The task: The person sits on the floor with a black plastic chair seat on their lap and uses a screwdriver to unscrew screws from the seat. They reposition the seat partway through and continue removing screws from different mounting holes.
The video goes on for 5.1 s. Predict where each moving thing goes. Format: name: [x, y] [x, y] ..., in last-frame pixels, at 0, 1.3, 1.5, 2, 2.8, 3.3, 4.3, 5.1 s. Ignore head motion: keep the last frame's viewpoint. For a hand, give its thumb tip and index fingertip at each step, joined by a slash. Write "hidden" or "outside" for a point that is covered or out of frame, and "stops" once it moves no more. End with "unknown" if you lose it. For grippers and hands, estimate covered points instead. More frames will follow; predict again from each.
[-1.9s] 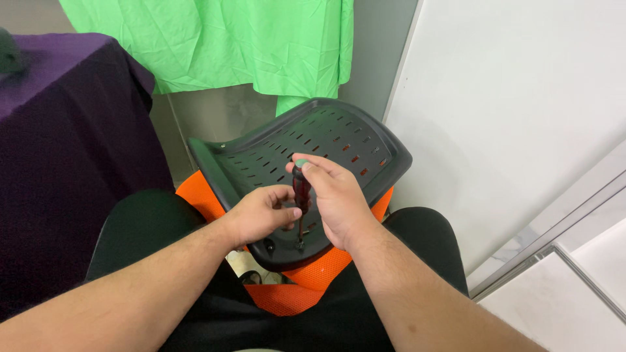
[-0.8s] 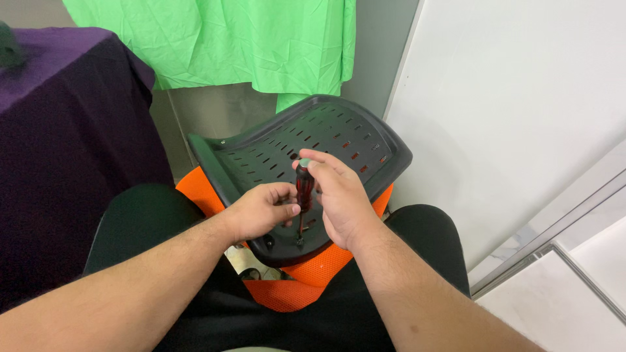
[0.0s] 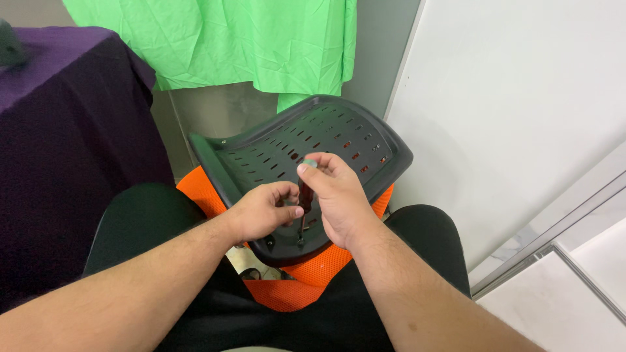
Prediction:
right hand: [303, 165]/[304, 158] [299, 168]/[301, 163] [305, 167]/[299, 161] [294, 175]/[303, 167] [313, 162]/[302, 158] [306, 164]/[299, 158] [312, 166]/[300, 159] [302, 165]/[300, 162]

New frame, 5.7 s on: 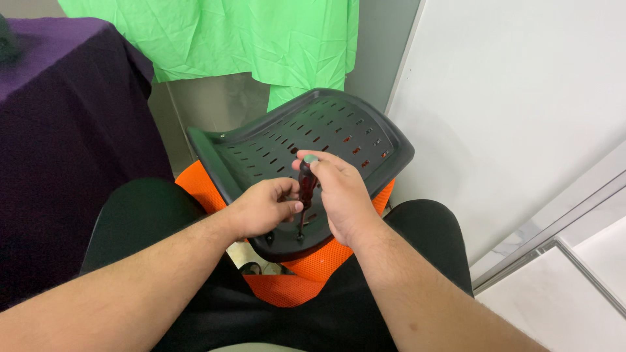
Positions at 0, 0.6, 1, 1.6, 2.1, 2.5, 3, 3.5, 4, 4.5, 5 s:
red and black screwdriver: [305, 192] [301, 193] [302, 193] [305, 193] [301, 192] [304, 193] [304, 194] [300, 195] [266, 169] [273, 176] [249, 157]
left hand: [304, 207]/[306, 201] [303, 213]/[301, 203] [302, 213]/[298, 202] [303, 209]/[303, 207] [302, 211]/[308, 203] [302, 209]/[303, 209] [305, 216]/[304, 207] [304, 216]/[304, 206] [289, 180]/[287, 173] [292, 187]/[287, 176] [267, 168]/[262, 163]
right hand: [313, 162]/[301, 156] [298, 171]/[304, 163] [298, 173]/[305, 162] [309, 164]/[300, 157] [303, 172]/[302, 162] [303, 171]/[301, 159] [306, 171]/[307, 165] [303, 181]/[298, 163] [309, 220]/[303, 214] [306, 223]/[307, 219] [314, 209]/[320, 210]

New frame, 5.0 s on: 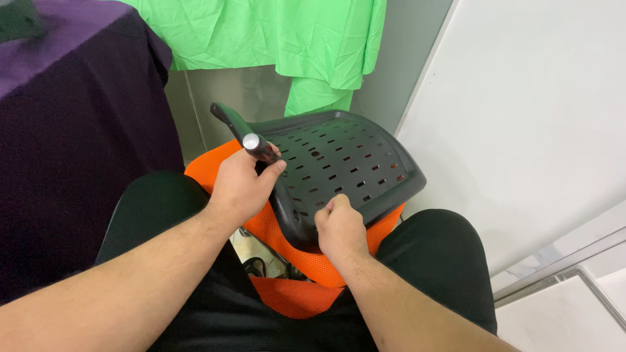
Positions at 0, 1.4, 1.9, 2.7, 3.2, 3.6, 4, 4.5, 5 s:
red and black screwdriver: [264, 153] [259, 163] [242, 159] [232, 165] [210, 164] [236, 176] [248, 176] [272, 188] [265, 187]
black perforated plastic chair seat: [321, 166] [308, 162] [306, 161] [296, 156] [292, 156] [290, 160] [299, 167] [297, 173] [292, 172]
left hand: [281, 165]/[276, 159] [284, 173]/[277, 169] [266, 168]/[256, 163] [257, 175]/[247, 169] [239, 172]/[234, 174] [263, 188]/[257, 181] [275, 184]/[270, 180] [293, 202]/[289, 196] [292, 199]/[286, 195]
right hand: [325, 209]/[331, 210] [291, 192]/[289, 187] [314, 218]/[312, 203] [305, 204]/[300, 190] [314, 192]/[306, 185] [338, 185]/[327, 167] [300, 186]/[309, 184] [333, 200]/[339, 189] [344, 210]/[340, 210]

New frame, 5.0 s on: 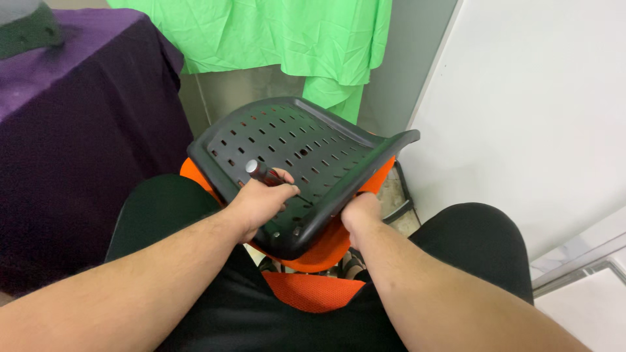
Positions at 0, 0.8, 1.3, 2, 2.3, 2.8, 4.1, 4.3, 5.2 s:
red and black screwdriver: [271, 179] [283, 186] [325, 226] [305, 218] [299, 215] [293, 217] [292, 203] [294, 196] [319, 177]
black perforated plastic chair seat: [297, 164] [297, 164] [317, 171] [319, 174] [318, 174] [313, 171] stops
left hand: [298, 190]/[292, 186] [309, 197]/[310, 198] [345, 235]/[345, 228] [311, 226]/[308, 215] [307, 224]/[301, 212] [295, 230]/[295, 213] [295, 213]/[286, 200] [297, 213]/[277, 186] [284, 231]/[274, 212]
right hand: [350, 202]/[347, 202] [342, 211]/[356, 217] [356, 225]/[352, 233] [405, 194]/[394, 193] [389, 171]/[380, 175] [377, 174]/[377, 175] [300, 216]/[289, 184] [294, 210]/[292, 190] [318, 166]/[329, 154]

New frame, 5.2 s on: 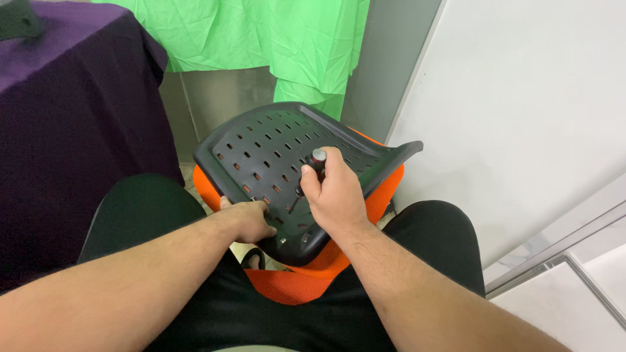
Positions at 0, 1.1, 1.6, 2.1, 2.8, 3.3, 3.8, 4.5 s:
red and black screwdriver: [306, 179] [292, 176] [290, 181] [279, 186] [279, 183] [288, 182] [284, 181] [290, 180]
left hand: [271, 232]/[261, 214] [270, 230]/[271, 215] [268, 214]/[260, 211] [283, 201]/[293, 195] [285, 201]/[287, 195] [291, 197]/[296, 193] [293, 200]/[294, 191] [298, 198]/[299, 189]
right hand: [305, 168]/[316, 158] [289, 158]/[300, 149] [286, 164]/[296, 152] [269, 162]/[262, 138] [270, 163]/[264, 141] [293, 150]/[293, 133] [337, 185]/[362, 187] [340, 177]/[349, 173]

